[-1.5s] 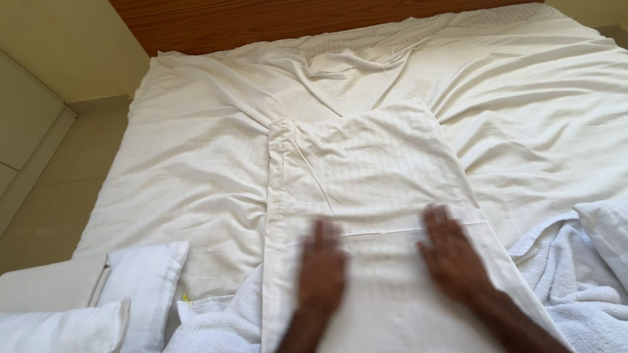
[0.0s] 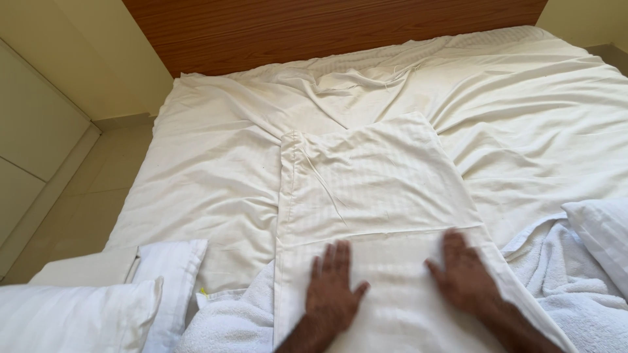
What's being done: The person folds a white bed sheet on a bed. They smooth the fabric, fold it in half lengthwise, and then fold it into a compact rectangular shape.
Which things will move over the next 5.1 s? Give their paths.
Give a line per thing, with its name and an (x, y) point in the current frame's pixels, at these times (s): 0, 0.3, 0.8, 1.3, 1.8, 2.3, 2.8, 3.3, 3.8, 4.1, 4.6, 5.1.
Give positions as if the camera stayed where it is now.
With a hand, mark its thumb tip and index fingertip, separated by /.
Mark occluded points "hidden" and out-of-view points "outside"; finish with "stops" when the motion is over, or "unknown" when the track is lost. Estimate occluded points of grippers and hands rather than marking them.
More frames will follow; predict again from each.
left hand: (357, 278)/(333, 243) (355, 275)/(336, 241) (335, 261)/(307, 239) (333, 254)/(304, 234) (349, 259)/(330, 232) (323, 251)/(292, 234) (351, 265)/(327, 237) (333, 264)/(302, 243) (322, 262)/(285, 244) (312, 270)/(281, 246) (283, 243)/(272, 249) (271, 252)/(268, 269)
right hand: (429, 261)/(453, 236) (407, 298)/(403, 258) (439, 269)/(458, 236) (442, 257)/(465, 231) (426, 263)/(441, 230) (446, 251)/(466, 226) (424, 269)/(440, 235) (431, 273)/(450, 239) (449, 259)/(474, 234) (459, 253)/(487, 233) (488, 227)/(494, 235) (503, 232)/(506, 230)

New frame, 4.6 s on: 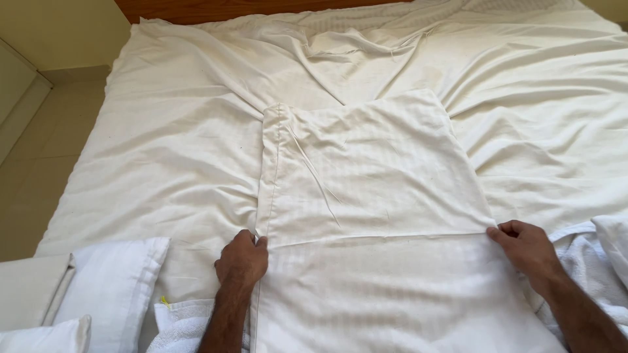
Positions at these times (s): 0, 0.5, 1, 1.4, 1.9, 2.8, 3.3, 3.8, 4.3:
white striped sheet: (376, 233) (381, 242) (382, 263) (376, 254) stops
left hand: (264, 241)/(251, 247) (249, 254)/(245, 272) (252, 309)/(242, 297) (348, 280)/(338, 244) (327, 270)/(295, 233) (298, 258)/(258, 237) (364, 295)/(348, 253) (309, 261)/(272, 240) (296, 262)/(252, 246)
right hand: (492, 228)/(495, 237) (509, 237)/(511, 234) (514, 294)/(523, 282) (410, 274)/(407, 235) (414, 252)/(431, 217) (447, 248)/(479, 224) (398, 291)/(408, 246) (434, 264)/(462, 235) (445, 259)/(480, 236)

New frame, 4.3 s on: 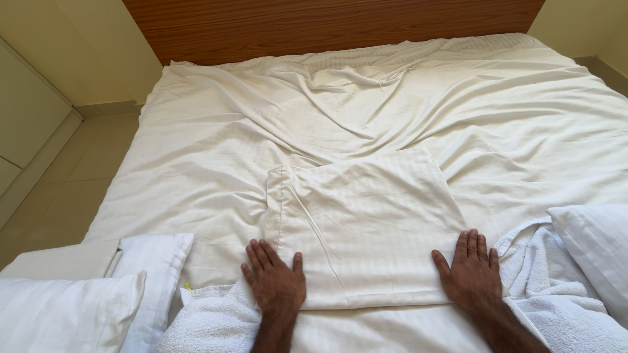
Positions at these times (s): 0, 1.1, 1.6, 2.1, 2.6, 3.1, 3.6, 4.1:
left hand: (301, 254)/(263, 240) (318, 258)/(285, 239) (321, 259)/(286, 237) (332, 245)/(314, 219) (307, 233)/(279, 217) (282, 233)/(257, 223) (274, 236)/(266, 240) (280, 203)/(272, 193)
right hand: (433, 252)/(464, 232) (426, 259)/(450, 235) (429, 257)/(454, 234) (406, 253)/(414, 224) (423, 242)/(442, 217) (461, 221)/(476, 215) (486, 237)/(489, 243) (479, 190)/(490, 179)

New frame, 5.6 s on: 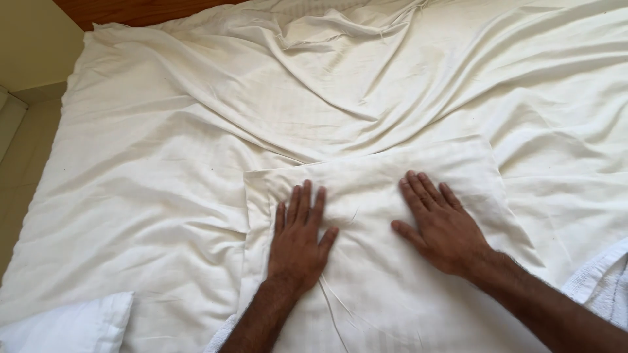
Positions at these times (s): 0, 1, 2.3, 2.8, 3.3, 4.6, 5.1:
white striped sheet: (392, 257) (392, 257) (395, 264) (400, 293) (400, 306) stops
left hand: (335, 228)/(321, 189) (351, 280)/(330, 241) (262, 279)/(253, 284) (240, 312)/(227, 295) (293, 325)/(292, 295) (288, 254)/(256, 231) (371, 270)/(362, 234)
right hand: (404, 217)/(410, 176) (409, 273)/(415, 225) (515, 262)/(527, 256) (567, 277)/(586, 261) (510, 296)/(526, 260) (463, 238)/(486, 204) (381, 267)/(372, 230)

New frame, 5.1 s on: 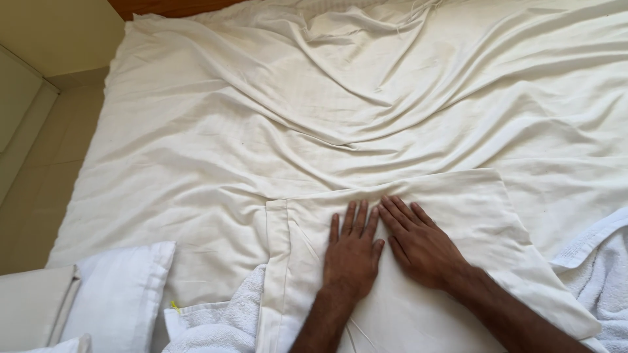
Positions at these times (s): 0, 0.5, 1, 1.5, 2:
left hand: (381, 239)/(374, 207) (352, 219)/(333, 189) (318, 218)/(291, 191) (369, 247)/(349, 214) (347, 253)/(320, 223)
right hand: (391, 238)/(383, 204) (404, 217)/(415, 180) (450, 213)/(468, 178) (433, 238)/(447, 196) (445, 249)/(460, 213)

